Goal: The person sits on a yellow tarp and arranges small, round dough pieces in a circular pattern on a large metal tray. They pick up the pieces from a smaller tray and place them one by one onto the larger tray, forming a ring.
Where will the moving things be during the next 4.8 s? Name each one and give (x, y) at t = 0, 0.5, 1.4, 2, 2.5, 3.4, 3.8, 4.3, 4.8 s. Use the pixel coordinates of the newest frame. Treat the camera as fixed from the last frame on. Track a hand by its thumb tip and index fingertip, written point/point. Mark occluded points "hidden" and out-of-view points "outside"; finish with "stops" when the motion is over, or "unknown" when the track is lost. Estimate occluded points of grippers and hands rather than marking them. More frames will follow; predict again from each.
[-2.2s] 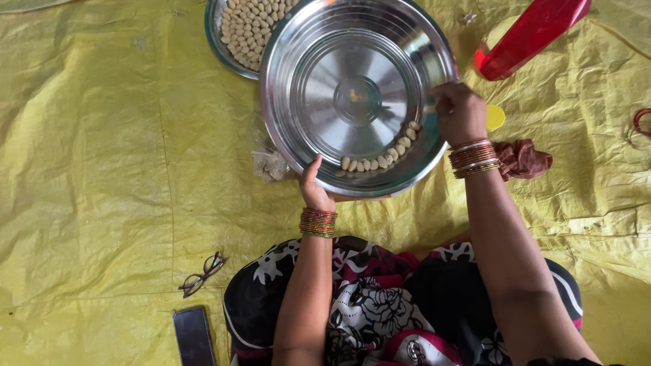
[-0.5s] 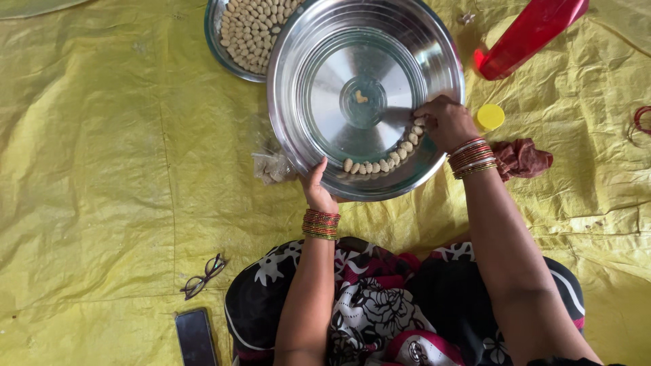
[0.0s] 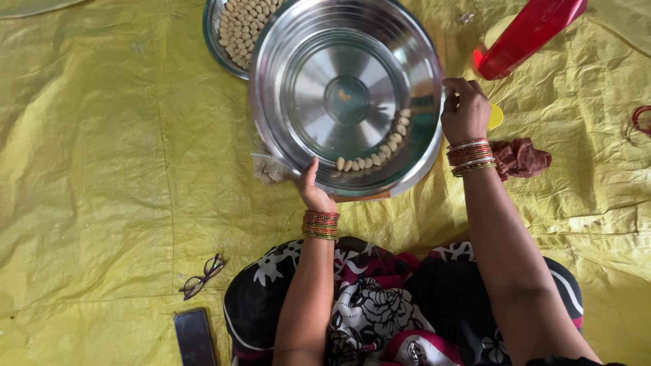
large steel tray: (347, 94) (301, 87) (361, 96) (326, 90) (298, 90) (345, 93) (373, 99) (331, 88) (295, 89)
small ridged dough piece: (405, 113) (367, 84) (416, 122) (390, 98) (363, 84) (402, 115) (422, 132) (393, 103) (360, 88)
small ridged dough piece: hidden (411, 110) (420, 111) (390, 90) (361, 75) (403, 107) (423, 124) (393, 95) (358, 79)
small ridged dough piece: hidden hidden hidden hidden (417, 122) (438, 97) (424, 116) (393, 86) (356, 72)
left hand: (314, 162)/(305, 151) (291, 164)/(285, 154) (315, 163)/(304, 151) (299, 164)/(282, 155) (284, 163)/(283, 154) (310, 158)/(297, 149) (322, 161)/(305, 151) (300, 164)/(287, 155) (283, 163)/(277, 152)
right hand: (453, 98)/(444, 86) (424, 127)/(414, 108) (429, 110)/(419, 98) (452, 98)/(443, 89) (415, 122)/(419, 116) (445, 98)/(442, 91) (433, 120)/(424, 109) (453, 106)/(446, 80) (412, 127)/(403, 110)

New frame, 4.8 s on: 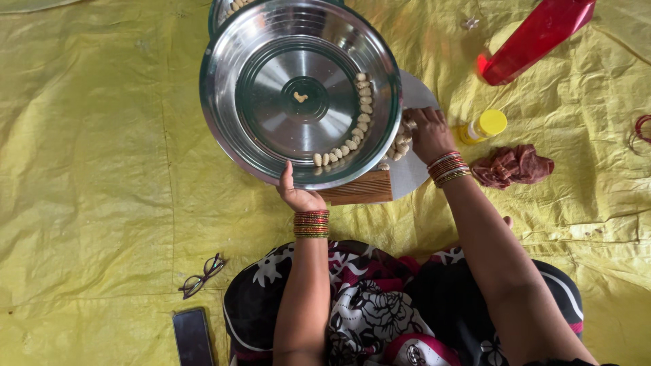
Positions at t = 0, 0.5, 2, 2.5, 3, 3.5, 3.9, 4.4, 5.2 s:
large steel tray: (301, 93) (328, 93) (293, 98) (306, 95) (307, 96) (309, 96) (316, 96) (369, 105) (326, 97)
small ridged dough piece: (365, 93) (390, 108) (356, 91) (370, 96) (371, 97) (372, 98) (377, 104) (422, 138) (387, 111)
small ridged dough piece: (363, 84) (390, 100) (352, 84) (369, 88) (370, 89) (371, 91) (376, 96) (424, 130) (386, 104)
small ridged dough piece: (361, 77) (390, 93) (349, 77) (367, 80) (368, 81) (369, 83) (376, 88) (426, 122) (386, 96)
small ridged dough piece: (411, 124) (446, 98) (344, 70) (363, 72) (363, 74) (365, 76) (372, 80) (426, 114) (383, 89)
small ridged dough piece: hidden hidden hidden hidden (413, 116) (416, 118) (431, 111) (437, 101) (378, 82)
left hand: (287, 165)/(282, 155) (302, 165)/(290, 155) (282, 166)/(281, 158) (292, 167)/(285, 156) (292, 167)/(283, 157) (294, 166)/(282, 156) (298, 165)/(289, 157) (319, 167)/(307, 154) (300, 162)/(282, 151)
right hand: (415, 133)/(407, 115) (447, 102)/(447, 94) (413, 135)/(400, 121) (420, 126)/(413, 107) (424, 126)/(421, 118) (420, 127)/(423, 115) (432, 114)/(436, 108) (443, 104)/(440, 94) (444, 108)/(439, 100)

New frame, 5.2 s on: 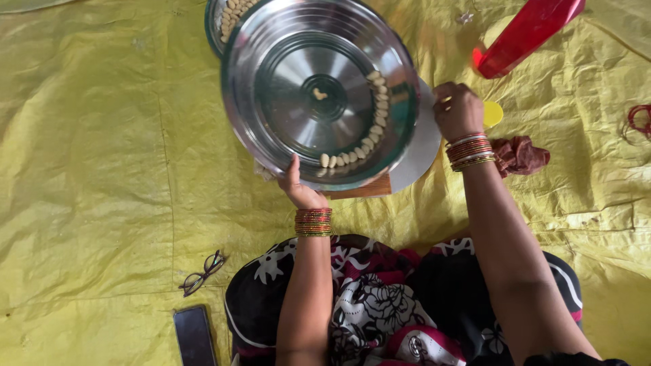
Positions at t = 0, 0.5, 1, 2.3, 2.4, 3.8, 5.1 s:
large steel tray: (320, 91) (265, 110) (293, 116) (301, 114) (301, 115) (289, 107) (346, 111)
small ridged dough piece: (382, 105) (334, 100) (351, 112) (362, 128) (362, 128) hidden hidden
small ridged dough piece: (381, 98) (331, 93) (350, 106) (361, 121) (362, 121) hidden hidden
small ridged dough piece: (381, 89) (328, 86) (347, 99) (362, 112) (361, 114) hidden hidden
small ridged dough piece: (378, 82) (322, 79) (342, 92) (359, 105) (359, 106) hidden hidden
small ridged dough piece: (373, 75) (314, 75) (335, 89) (353, 99) (352, 100) hidden hidden
small ridged dough piece: hidden hidden hidden (405, 132) (404, 134) (343, 82) (393, 86)
left hand: (295, 158)/(278, 147) (247, 183)/(254, 176) (281, 177)/(266, 171) (272, 179)/(262, 168) (273, 180)/(262, 169) (265, 177)/(255, 166) (310, 177)/(303, 164)
right hand: (441, 101)/(436, 93) (403, 136)/(411, 136) (408, 137)/(412, 131) (401, 137)/(410, 131) (400, 138)/(409, 132) (414, 134)/(414, 133) (343, 175)/(338, 166)

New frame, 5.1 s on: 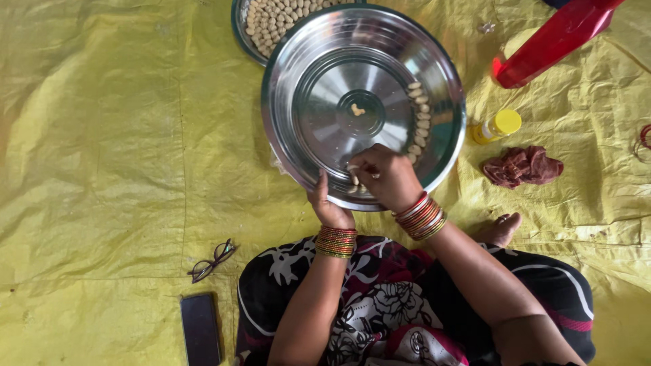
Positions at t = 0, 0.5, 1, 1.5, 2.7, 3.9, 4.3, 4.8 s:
large steel tray: (363, 108) (370, 110) (341, 104) (249, 102) (394, 115) (310, 98) (256, 100) (281, 97)
small ridged dough piece: (414, 85) (420, 95) (394, 78) (289, 54) (448, 109) (364, 64) (299, 52) (331, 58)
small ridged dough piece: (352, 169) (351, 178) (333, 176) (278, 168) (359, 183) (311, 170) (279, 167) (293, 168)
small ridged dough piece: hidden hidden hidden (393, 145) (361, 165) (303, 170) (270, 170) (284, 168)
left hand: (323, 173)/(315, 159) (331, 172)/(321, 160) (305, 174)/(299, 162) (249, 174)/(257, 169) (337, 175)/(332, 162) (284, 171)/(282, 160) (247, 174)/(253, 168) (264, 171)/(266, 163)
right hand: (358, 173)/(353, 164) (361, 172)/(352, 165) (446, 116)/(438, 99) (396, 147)/(395, 145) (368, 170)/(359, 158) (454, 112)/(448, 97) (373, 155)/(373, 140) (372, 157)/(377, 143)

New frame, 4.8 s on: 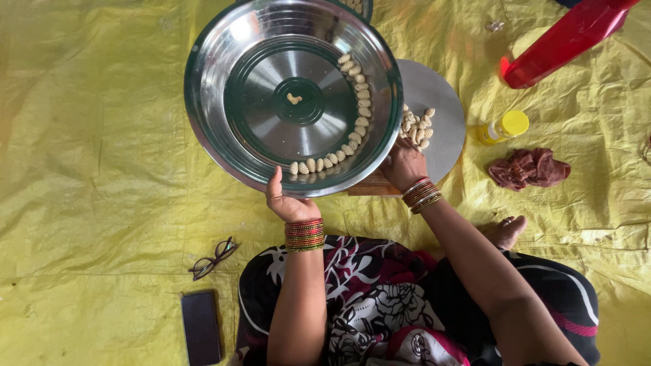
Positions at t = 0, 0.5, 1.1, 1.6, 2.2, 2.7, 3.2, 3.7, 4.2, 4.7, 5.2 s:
large steel tray: (293, 97) (340, 100) (411, 126) (402, 123) (404, 124) (406, 124) (394, 119) (304, 99) (302, 98) (362, 110) (411, 123)
small ridged dough piece: (344, 59) (394, 72) (466, 125) (454, 117) (456, 119) (459, 121) (449, 110) (353, 59) (350, 59) (413, 85) (464, 115)
small ridged dough piece: (303, 168) (333, 173) hidden hidden hidden hidden (365, 186) (315, 169) (311, 167) (354, 180) (364, 184)
small ridged dough piece: (294, 168) (325, 171) hidden hidden hidden hidden (358, 180) (305, 169) (302, 167) (346, 178) (357, 181)
small ridged dough piece: hidden (444, 107) (359, 169) (354, 176) (354, 174) (358, 175) (351, 175) (296, 167) (293, 166) (338, 174) (365, 181)
small ridged dough piece: hidden hidden hidden hidden hidden hidden hidden hidden (423, 142) (434, 122) (363, 170)
left hand: (274, 170)/(276, 163) (310, 172)/(302, 161) (351, 179)/(344, 164) (346, 177)/(344, 167) (349, 177)/(345, 165) (351, 177)/(347, 166) (341, 177)/(336, 165) (287, 173)/(287, 164) (284, 170)/(283, 162) (332, 175)/(336, 177) (358, 184)/(353, 172)
right hand: (381, 158)/(386, 145) (445, 114)/(448, 99) (361, 174)/(357, 162) (363, 175)/(358, 167) (358, 183)/(356, 166) (369, 177)/(354, 166) (411, 135)/(402, 127) (432, 137)/(435, 138) (420, 147)/(430, 145) (434, 125)/(435, 120) (372, 173)/(364, 164)

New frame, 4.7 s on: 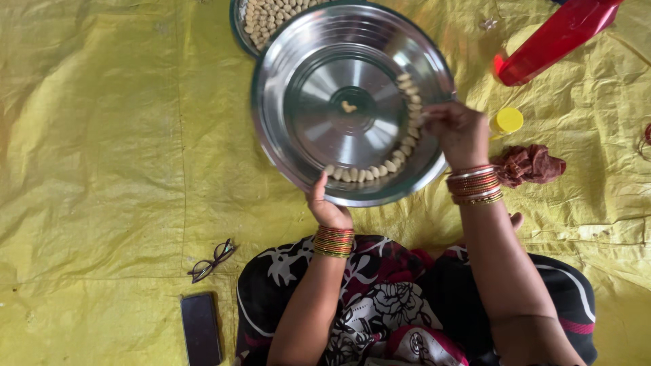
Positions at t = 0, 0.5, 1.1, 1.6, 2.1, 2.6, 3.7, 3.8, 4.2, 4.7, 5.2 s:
large steel tray: (353, 104) (402, 117) (400, 115) (321, 95) (278, 93) (351, 100) (412, 121) (408, 118) (336, 98) (289, 96) (347, 104)
small ridged dough piece: (404, 77) (455, 107) (454, 104) (375, 62) (327, 54) (402, 74) (464, 115) (449, 106) (389, 70) (339, 56) (397, 79)
small ridged dough piece: (346, 176) (356, 180) (369, 184) (322, 169) (296, 165) (342, 172) (377, 187) (373, 185) (332, 172) (303, 168) (341, 175)
small ridged dough piece: (338, 174) (349, 176) (362, 179) (313, 167) (286, 165) (334, 170) (370, 182) (366, 180) (324, 170) (294, 168) (334, 173)
small ridged dough piece: (330, 170) (357, 176) (355, 174) (305, 164) (277, 162) (326, 166) (364, 176) (360, 175) (316, 167) (284, 167) (326, 170)
small ridged dough piece: (425, 115) (355, 165) (349, 166) (297, 158) (268, 158) (319, 160) (359, 169) (355, 167) (309, 162) (277, 162) (318, 165)
small ridged dough piece: hidden hidden hidden hidden (408, 146) (441, 106) (354, 163) (349, 162) (302, 158) (269, 160) (311, 161)
small ridged dough piece: hidden hidden hidden hidden hidden hidden hidden hidden hidden (417, 130) (445, 104)
left hand: (323, 171)/(328, 173) (350, 179)/(345, 167) (348, 179)/(339, 164) (295, 171)/(290, 157) (267, 169)/(268, 157) (318, 171)/(314, 159) (355, 179)/(351, 164) (351, 178)/(344, 163) (307, 172)/(303, 160) (272, 174)/(272, 160) (321, 176)/(311, 164)
right hand: (425, 118)/(426, 113) (364, 168)/(356, 159) (381, 147)/(377, 138) (443, 121)/(441, 124) (412, 147)/(416, 147) (445, 114)/(446, 101) (383, 140)/(380, 136) (421, 118)/(417, 113) (472, 110)/(467, 105) (419, 133)/(424, 130) (448, 108)/(448, 98)

